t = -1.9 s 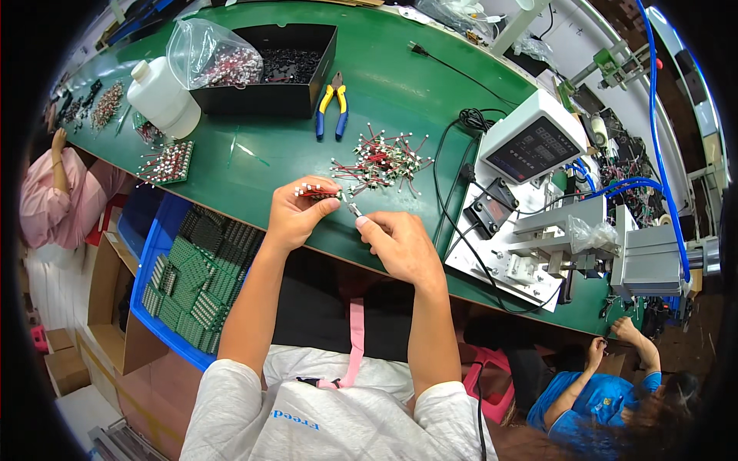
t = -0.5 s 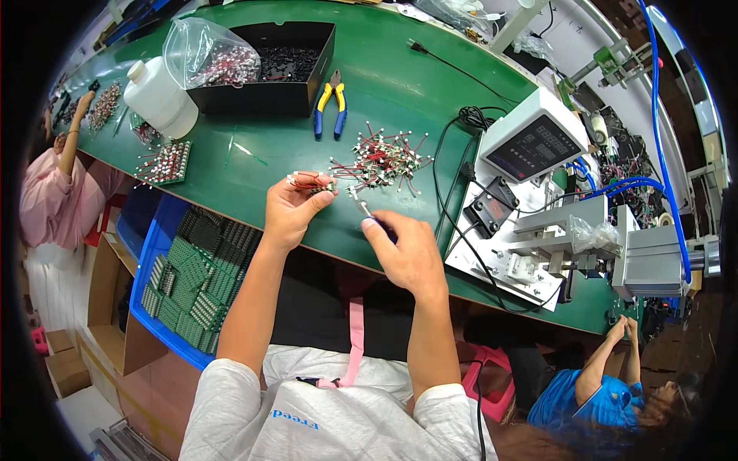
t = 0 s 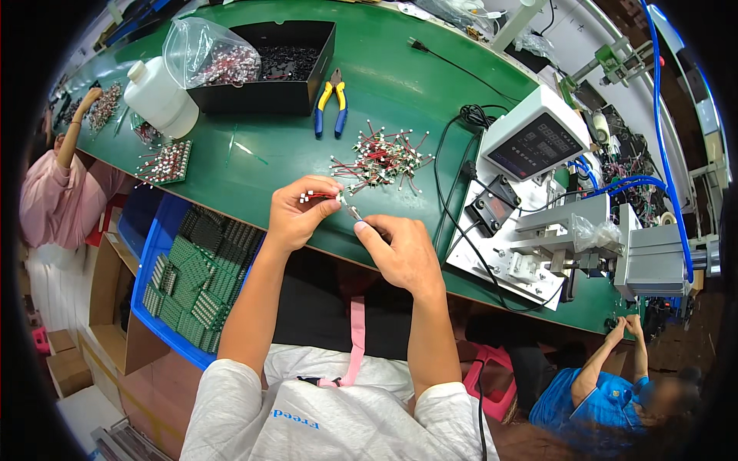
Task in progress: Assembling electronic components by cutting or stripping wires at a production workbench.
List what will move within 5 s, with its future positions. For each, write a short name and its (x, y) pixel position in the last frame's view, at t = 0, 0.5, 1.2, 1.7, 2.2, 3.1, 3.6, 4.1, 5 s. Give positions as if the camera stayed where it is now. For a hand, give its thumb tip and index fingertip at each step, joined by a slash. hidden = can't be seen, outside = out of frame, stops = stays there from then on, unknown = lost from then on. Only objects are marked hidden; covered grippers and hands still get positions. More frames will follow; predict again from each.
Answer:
blue-handled cutting pliers: (356, 216) (353, 216) (377, 194) (356, 212) (348, 228) (355, 207) (352, 210) (346, 235) (355, 216)
narrow circuit board strip with red wires: (324, 197) (320, 199) (319, 182) (328, 193) (315, 193) (327, 190) (325, 194) (313, 193) (324, 193)
left hand: (338, 207)/(335, 194) (334, 208)/(330, 197) (331, 196)/(327, 180) (336, 203)/(330, 190) (326, 205)/(318, 191) (333, 200)/(333, 185) (333, 203)/(333, 189) (321, 203)/(315, 188) (337, 205)/(332, 190)
right hand: (367, 230)/(371, 231) (364, 230)/(363, 241) (386, 203)/(387, 216) (364, 225)/(367, 236) (355, 223)/(346, 239) (364, 219)/(367, 225) (362, 224)/(363, 233) (355, 221)/(338, 237) (363, 228)/(365, 239)

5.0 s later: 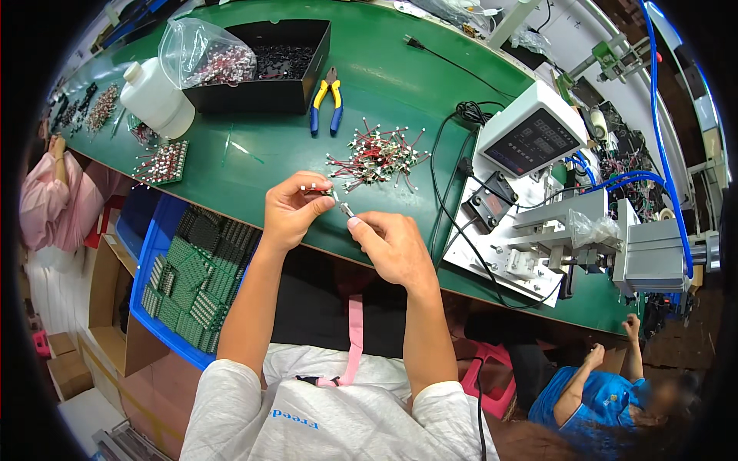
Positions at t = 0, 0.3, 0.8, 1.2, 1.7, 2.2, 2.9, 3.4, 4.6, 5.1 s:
blue-handled cutting pliers: (351, 214) (351, 214) (346, 224) (325, 229) (328, 224) (378, 178) (414, 221) (447, 227) (438, 224) (436, 223)
narrow circuit board strip with red wires: (319, 191) (322, 195) (316, 193) (299, 186) (309, 179) (294, 161) hidden hidden hidden hidden
left hand: (332, 204)/(327, 188) (334, 205)/(329, 190) (323, 201)/(320, 188) (298, 189)/(298, 181) (309, 183)/(307, 176) (300, 184)/(300, 175) (327, 173)/(321, 151) (221, 224)/(220, 222) (271, 291)/(274, 285) (222, 245)/(216, 232)
right hand: (358, 226)/(361, 237) (358, 226)/(361, 236) (352, 226)/(345, 240) (333, 219)/(315, 232) (334, 217)/(319, 229) (380, 191)/(373, 202) (396, 225)/(406, 201) (423, 220)/(430, 215) (413, 226)/(423, 216) (412, 224)/(420, 212)

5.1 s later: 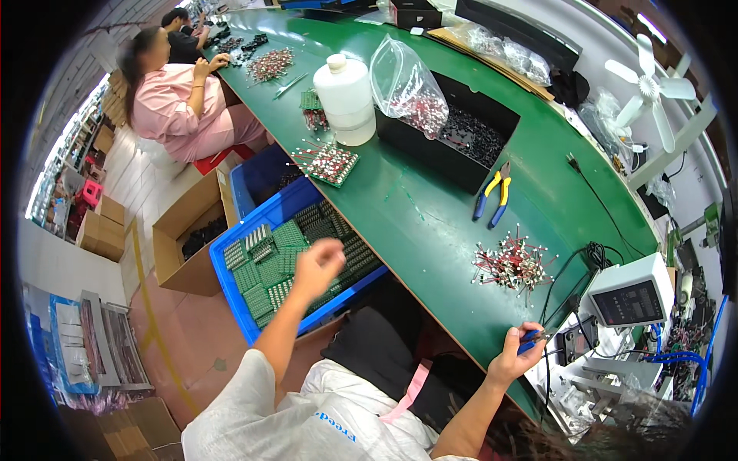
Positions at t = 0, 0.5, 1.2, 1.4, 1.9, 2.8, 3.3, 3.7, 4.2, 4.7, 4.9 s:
blue-handled cutting pliers: (530, 339) (526, 335) (499, 300) (503, 309) (500, 322) (483, 333) (452, 336) (449, 338) (444, 340) (438, 347) (435, 350)
green circuit board panel with red wires: (330, 164) (330, 163) (442, 310) (451, 313) (453, 321) (403, 290) (420, 300) (424, 310) (424, 310) (419, 310) (416, 310)
left hand: (340, 260)/(339, 245) (349, 178)/(303, 153) (418, 333)/(400, 238) (427, 335)/(438, 251) (420, 283)/(442, 265) (378, 249)/(415, 240) (366, 255)/(409, 252) (371, 263)/(406, 257) (377, 258)/(410, 260) (390, 265)/(416, 277) (397, 270)/(415, 280)
right hand: (513, 331)/(524, 324) (510, 329)/(520, 322) (474, 310)/(481, 301) (475, 317)/(483, 306) (475, 319)/(485, 315) (473, 340)/(465, 323) (447, 346)/(449, 327) (444, 350)/(444, 337) (440, 352)/(439, 345) (431, 355)/(423, 358) (429, 356)/(418, 361)

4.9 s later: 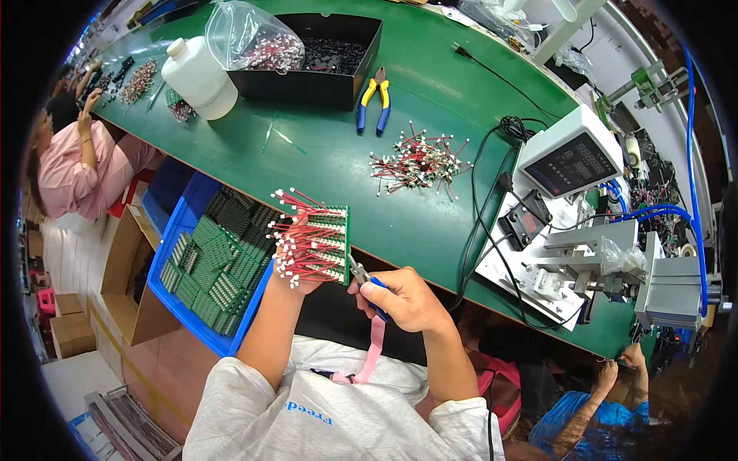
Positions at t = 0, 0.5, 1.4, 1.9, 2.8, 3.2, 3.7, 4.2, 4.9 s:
blue-handled cutting pliers: (369, 281) (375, 275) (352, 181) (389, 217) (401, 239) (417, 223) (395, 216) (378, 224) (358, 261)
green circuit board panel with red wires: (317, 244) (306, 240) (278, 236) (333, 247) (348, 204) (329, 224) (338, 221) (326, 231) (307, 229)
thin green circuit board edge strip: hidden (366, 234) (268, 132) stops
left hand: (300, 214)/(320, 216) (290, 214)/(316, 217) (252, 224)/(278, 208) (305, 222)/(329, 207) (291, 215)/(333, 192) (293, 210)/(318, 195) (290, 186)/(323, 186) (289, 191)/(324, 189) (261, 200)/(296, 198)
right hand: (364, 290)/(357, 299) (374, 281)/(365, 290) (343, 201)/(347, 194) (374, 240)/(371, 222) (371, 242)/(382, 226) (396, 233)/(402, 214) (367, 231)/(372, 217) (356, 242)/(358, 225) (354, 273)/(357, 266)

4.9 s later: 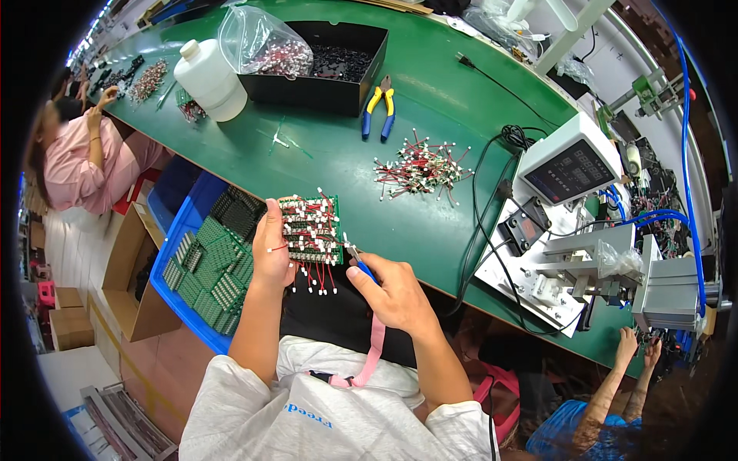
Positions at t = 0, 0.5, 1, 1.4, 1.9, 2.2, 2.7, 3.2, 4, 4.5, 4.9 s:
blue-handled cutting pliers: (360, 263) (356, 265) (356, 270) (353, 274) (354, 277) (349, 282) (353, 277) (397, 261) (427, 257) (412, 257) (400, 291)
green circuit board panel with red wires: (310, 230) (308, 234) (313, 237) (314, 242) (318, 242) (315, 241) (305, 233) (294, 182) (329, 159) stops
thin green circuit board edge strip: hidden hidden hidden hidden (339, 241) (335, 244) (340, 238) (398, 218) (440, 214) (415, 218) (389, 252)
small circuit board piece with two red wires: hidden hidden hidden hidden hidden hidden (334, 256) (391, 233) (429, 225) (404, 230) (385, 269)
left hand: (266, 200)/(300, 200) (266, 201)/(300, 203) (277, 204)/(307, 209) (288, 212)/(311, 220) (291, 210)/(317, 220) (291, 206)/(315, 216) (270, 203)/(300, 209) (260, 147)/(283, 160) (306, 127)/(304, 138) (355, 187)/(367, 169) (387, 232)/(398, 227)
right hand: (356, 273)/(358, 267) (354, 275)/(362, 280) (353, 279)/(357, 288) (350, 283)/(351, 296) (351, 282)/(343, 293) (349, 281)/(340, 297) (353, 282)/(342, 292) (399, 260)/(380, 265) (433, 251)/(410, 253) (415, 259)/(397, 263) (406, 291)/(387, 299)

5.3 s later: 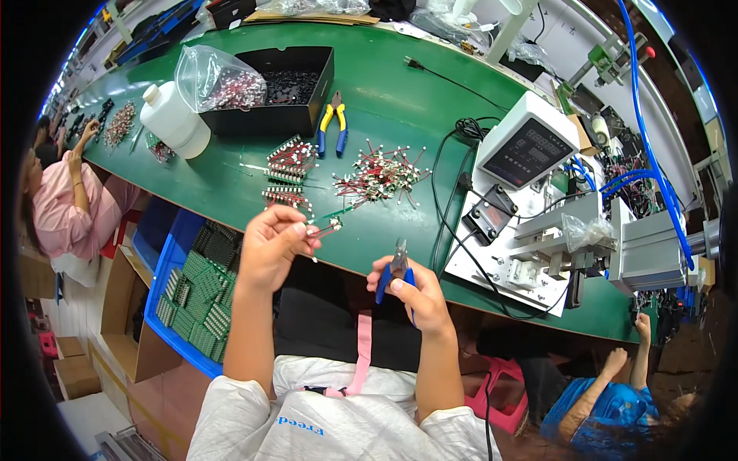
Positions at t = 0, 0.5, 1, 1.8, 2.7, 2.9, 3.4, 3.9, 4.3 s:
blue-handled cutting pliers: (397, 266) (375, 264) (376, 260) (379, 263) (388, 266) (384, 265) (378, 274) (374, 281) (369, 283)
thin green circuit board edge strip: (329, 217) (349, 215) (353, 223) (356, 228) (220, 196) (228, 175) stops
small circuit board piece with two red wires: (334, 225) (354, 215) (359, 227) (364, 232) (379, 236) (372, 234) (360, 250) (357, 254) (355, 258)
left hand: (300, 228)/(303, 216) (334, 240)/(338, 238) (332, 248)/(334, 251) (334, 252)/(337, 258) (228, 197)/(229, 194) (214, 177)/(202, 172) (347, 264)/(354, 244) (351, 262)/(351, 258) (348, 260)/(345, 256)
right hand: (390, 283)/(373, 268) (368, 272)/(362, 257) (367, 267)/(362, 258) (373, 269)/(361, 271) (385, 270)/(371, 272) (380, 270)/(369, 274) (377, 283)/(371, 286) (372, 290)/(364, 295) (366, 288)/(356, 295)

